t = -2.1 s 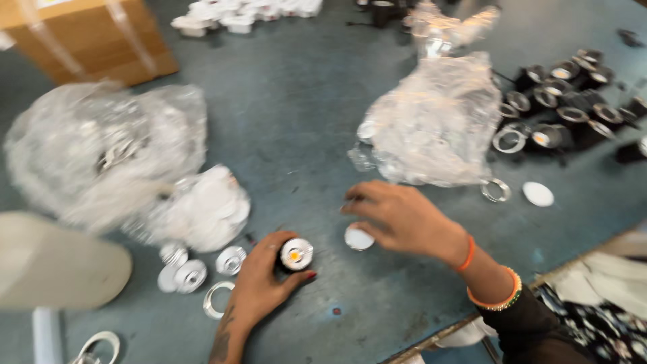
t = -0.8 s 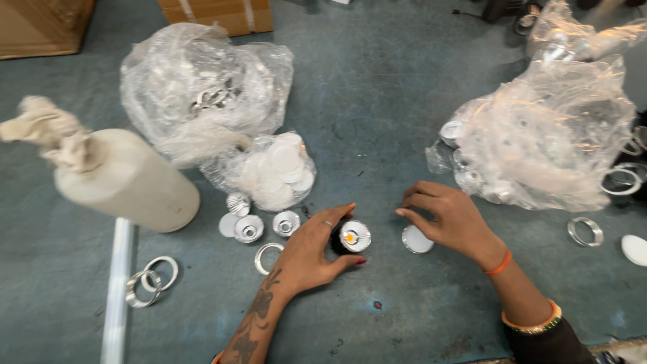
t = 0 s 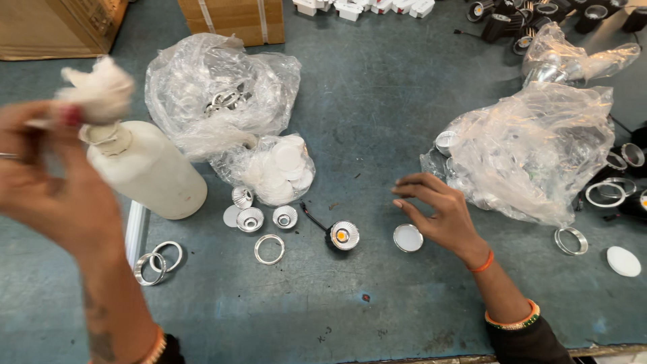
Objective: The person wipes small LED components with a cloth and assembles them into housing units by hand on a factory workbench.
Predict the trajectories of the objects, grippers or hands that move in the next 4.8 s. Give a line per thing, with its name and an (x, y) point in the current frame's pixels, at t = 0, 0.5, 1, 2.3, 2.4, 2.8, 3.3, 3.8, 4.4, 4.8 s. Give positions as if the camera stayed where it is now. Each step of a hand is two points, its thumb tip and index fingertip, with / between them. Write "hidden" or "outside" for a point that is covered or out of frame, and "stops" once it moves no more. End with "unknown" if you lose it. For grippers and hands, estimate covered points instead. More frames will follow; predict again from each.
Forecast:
crumpled off-white cloth: (97, 93) (376, 218) (384, 233) (388, 220) (399, 211) (356, 240) (437, 194) (356, 238) (357, 244) (411, 200)
left hand: (97, 138)/(97, 129) (360, 203)/(360, 199) (366, 218)/(363, 202) (355, 258)/(358, 224) (355, 257)/(357, 224) (353, 257)/(357, 222) (354, 259)/(356, 222) (348, 256)/(355, 218) (353, 259)/(360, 223) (350, 259)/(359, 223)
right hand: (396, 203)/(395, 192) (382, 232)/(372, 210) (390, 229)/(382, 230) (404, 233)/(379, 221) (414, 224)/(390, 209) (368, 257)/(350, 249) (433, 198)/(428, 196) (373, 253)/(352, 242) (363, 252)/(357, 244) (422, 217)/(408, 193)

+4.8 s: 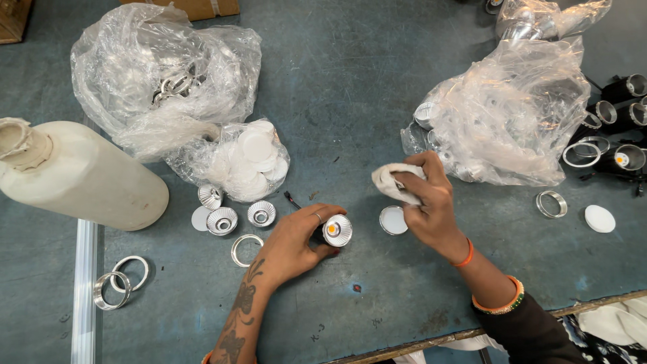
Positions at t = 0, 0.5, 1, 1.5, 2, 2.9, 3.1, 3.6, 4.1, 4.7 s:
black LED housing with silver reflector and wire: (335, 232) (325, 231) (326, 231) (336, 228) (331, 228) (321, 227) (321, 227) (321, 227) (321, 227) (308, 221)
crumpled off-white cloth: (396, 182) (341, 226) (341, 227) (368, 192) (379, 178) (317, 191) (248, 179) (231, 200) (211, 222) (211, 222)
silver ring with white diffuser disc: (393, 219) (393, 219) (393, 219) (393, 219) (393, 219) (393, 219) (393, 219) (393, 219) (393, 219) (381, 204)
left hand: (338, 252)/(343, 213) (337, 250)/(339, 210) (338, 247)/(341, 210) (339, 248)/(340, 209) (337, 252)/(339, 209) (294, 213)/(288, 191) (292, 211)/(286, 192) (275, 195)/(269, 185) (320, 240)/(307, 190) (317, 240)/(304, 206)
right hand: (409, 199)/(393, 176) (359, 240)/(343, 237) (354, 240)/(344, 231) (372, 207)/(362, 200) (380, 186)/(373, 164) (368, 228)/(359, 187) (372, 215)/(367, 173) (384, 197)/(378, 184) (400, 246)/(386, 200) (390, 224)/(384, 192)

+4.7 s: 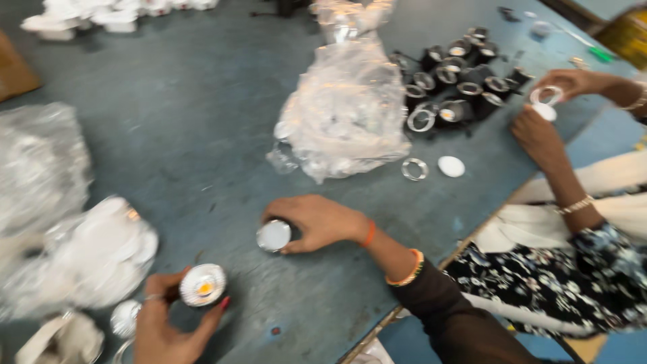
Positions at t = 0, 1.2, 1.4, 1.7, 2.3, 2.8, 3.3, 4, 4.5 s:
black LED housing with silver reflector and wire: (202, 288) (185, 282) (204, 281) (215, 281) (210, 292) (222, 280) (222, 271) (241, 260) (244, 255)
silver ring with white diffuser disc: (273, 236) (246, 253) (247, 258) (246, 260) (248, 262) (258, 271) (258, 260) (256, 255) (254, 251)
left hand: (220, 303)/(191, 276) (207, 286)/(183, 256) (218, 297)/(200, 255) (239, 302)/(211, 257) (228, 307)/(203, 257) (226, 305)/(231, 250) (230, 298)/(226, 240) (212, 289)/(240, 232) (212, 283)/(232, 231)
right hand: (285, 253)/(268, 224) (263, 270)/(240, 237) (262, 277)/(240, 241) (256, 283)/(235, 246) (254, 291)/(235, 244) (264, 301)/(249, 257) (264, 288)/(252, 245) (267, 277)/(240, 235) (267, 263)/(243, 232)

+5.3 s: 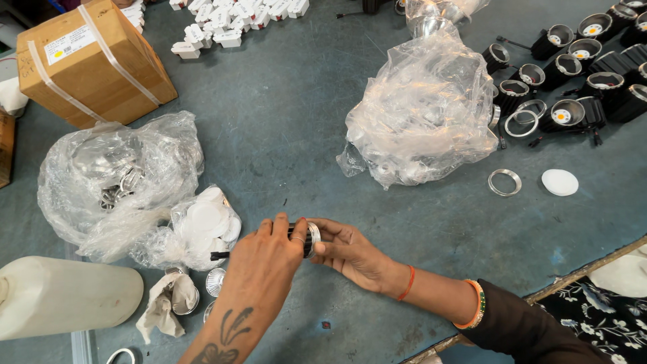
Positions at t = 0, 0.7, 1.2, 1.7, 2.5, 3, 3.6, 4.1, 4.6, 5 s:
black LED housing with silver reflector and wire: (300, 240) (302, 242) (304, 221) (289, 255) (288, 258) (294, 261) (278, 243) stops
silver ring with white diffuser disc: (313, 239) (317, 231) (325, 215) (305, 243) (299, 251) (307, 252) (279, 232) stops
left hand: (275, 261)/(295, 217) (286, 273)/(296, 224) (280, 249)/(267, 223) (284, 244)/(279, 250) (272, 248)/(286, 252) (290, 257)/(292, 249) (287, 245)/(282, 235) (289, 245)/(280, 233) (289, 248)/(275, 234) (292, 250)/(276, 235)
right hand: (319, 245)/(299, 225) (322, 239)/(304, 224) (330, 219)/(314, 207) (317, 257)/(302, 237) (312, 256)/(299, 238) (312, 268)/(307, 242) (484, 132)/(477, 120) (580, 122)/(574, 106) (576, 116)/(567, 104) (571, 122)/(563, 106)

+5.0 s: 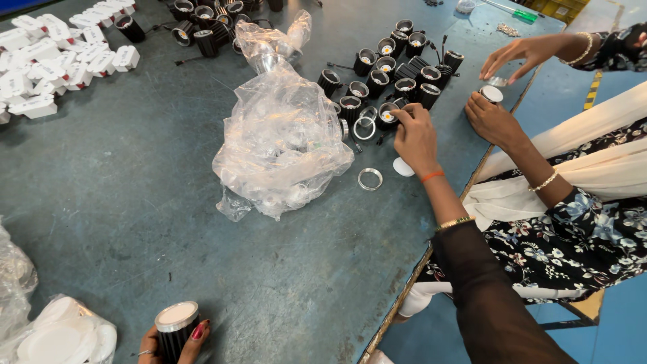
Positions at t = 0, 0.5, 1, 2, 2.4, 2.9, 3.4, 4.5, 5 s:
black LED housing with silver reflector and wire: (178, 332) (177, 327) (176, 326) (179, 328) (178, 340) (166, 351) outside hidden hidden
silver ring with white diffuser disc: (177, 315) (177, 311) (176, 309) (179, 314) (183, 328) (176, 332) outside hidden hidden
left hand: (199, 325)/(175, 316) (200, 322)/(178, 311) (200, 321)/(175, 310) (199, 325)/(170, 309) (208, 344)/(162, 323) outside/(112, 339) outside/(198, 342) unknown
right hand: (400, 126)/(390, 115) (455, 131)/(455, 111) (466, 129)/(482, 93) (307, 198)/(288, 174) outside/(141, 328) (186, 362)/(149, 327) outside (206, 358)/(182, 343) (214, 349)/(192, 336)

